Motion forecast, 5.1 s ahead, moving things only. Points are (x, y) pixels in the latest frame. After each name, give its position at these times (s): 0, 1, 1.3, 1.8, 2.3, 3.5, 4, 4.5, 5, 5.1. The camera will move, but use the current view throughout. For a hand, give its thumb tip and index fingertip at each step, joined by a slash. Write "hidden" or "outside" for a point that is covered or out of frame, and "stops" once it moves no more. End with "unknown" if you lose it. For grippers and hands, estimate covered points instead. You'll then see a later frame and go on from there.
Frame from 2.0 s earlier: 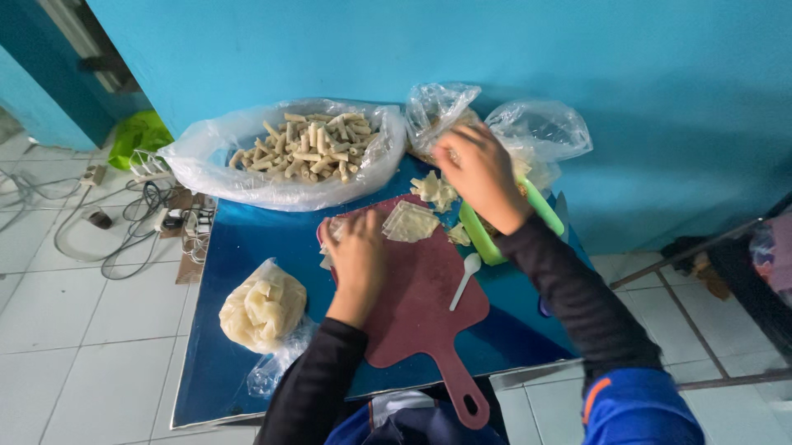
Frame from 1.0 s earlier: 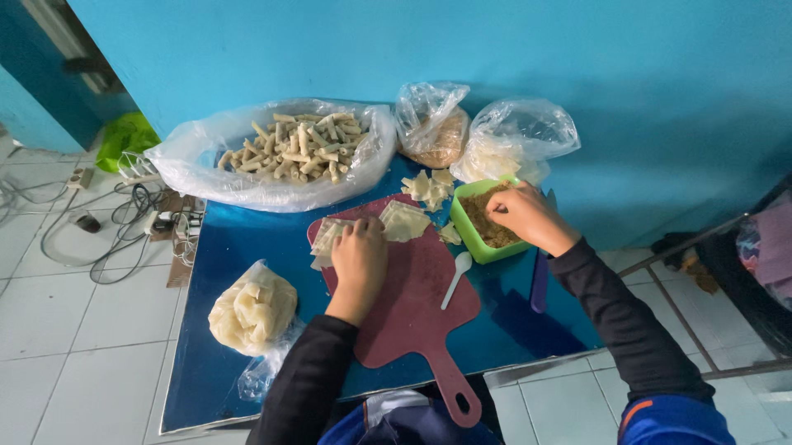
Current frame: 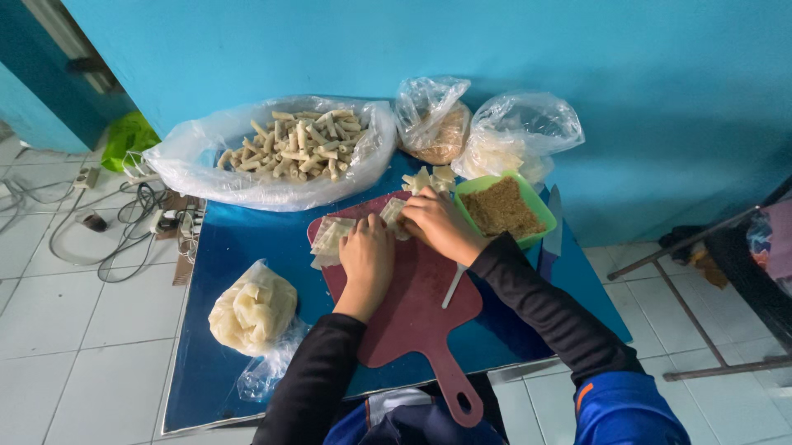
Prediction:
left hand: (390, 228)/(379, 224) (398, 217)/(388, 217) (396, 220)/(389, 209) (405, 221)/(396, 212) (408, 228)/(406, 227) (401, 226)/(396, 214) (404, 233)/(404, 226) (400, 218)/(393, 215) stops
right hand: (407, 228)/(407, 220) (408, 216)/(413, 213) (408, 221)/(413, 214) (432, 209)/(428, 204) (423, 216)/(429, 209) (413, 225)/(410, 220) (419, 222)/(414, 219) (410, 220)/(407, 215) stops

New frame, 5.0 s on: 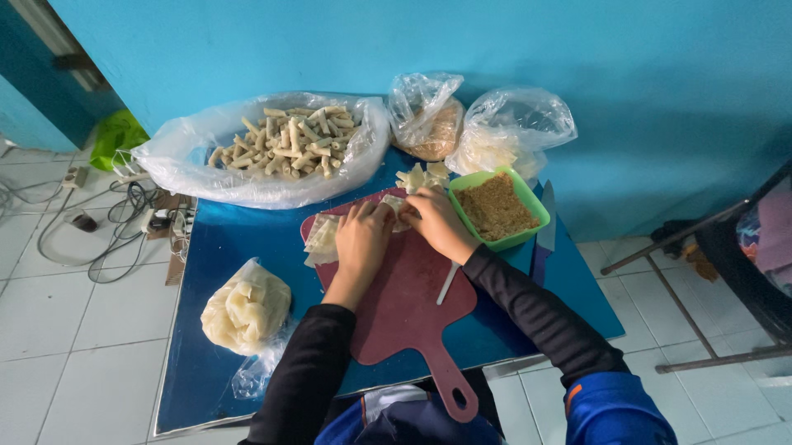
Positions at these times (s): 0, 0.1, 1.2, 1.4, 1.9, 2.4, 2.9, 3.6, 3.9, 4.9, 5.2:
thin pastry wrapper for a mini spring roll: (396, 210) (396, 208) (391, 204) (393, 205) (387, 201) (389, 200) (412, 189) (292, 104) stops
white plastic spoon: (450, 276) (450, 276) (450, 276) (450, 276) (450, 276) (432, 266) (432, 259) stops
left hand: (393, 217)/(389, 213) (392, 216)/(391, 212) (387, 214)/(390, 199) (393, 219)/(387, 204) (385, 203)/(385, 190) (382, 231)/(385, 222) (383, 228)/(385, 213) (366, 224)/(369, 210) (327, 229)/(330, 212) (323, 249)/(306, 253) (321, 249)/(304, 246)
right hand: (404, 215)/(406, 209) (404, 216)/(406, 209) (404, 212)/(398, 196) (404, 217)/(403, 207) (403, 209)/(390, 194) (388, 196)/(386, 192) (412, 184)/(404, 188) (496, 189)/(484, 185) (478, 216)/(479, 211) (350, 222)/(354, 223) (338, 245)/(338, 239)

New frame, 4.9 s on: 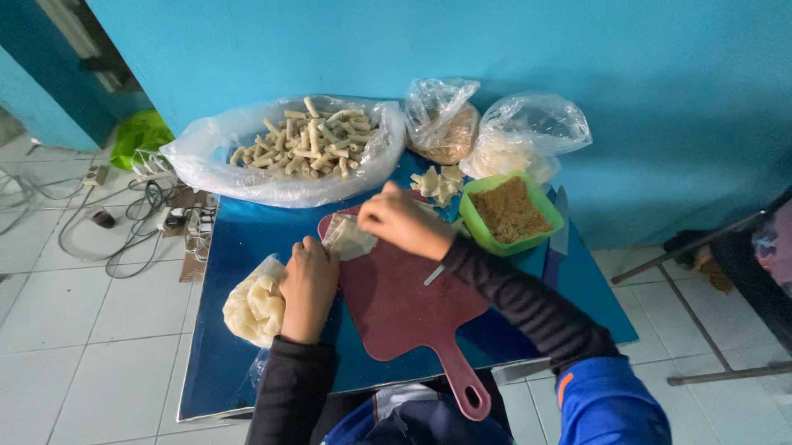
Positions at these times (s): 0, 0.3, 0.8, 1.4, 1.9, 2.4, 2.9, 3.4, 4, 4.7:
left hand: (336, 250)/(318, 253) (333, 249)/(317, 246) (339, 247)/(318, 247) (333, 245)/(327, 239) (339, 241)/(328, 232) (347, 238)/(341, 230) (350, 246)/(343, 225) (349, 245)/(343, 233) (344, 258)/(346, 248) (339, 239)/(335, 238)
right hand: (363, 224)/(366, 224) (350, 246)/(351, 240) (347, 245)/(350, 240) (350, 243)/(352, 236) (356, 239)/(354, 232) (372, 239)/(378, 231) (356, 238)/(360, 234) (362, 246)/(357, 234) (368, 240)/(357, 237) (353, 245)/(353, 236)

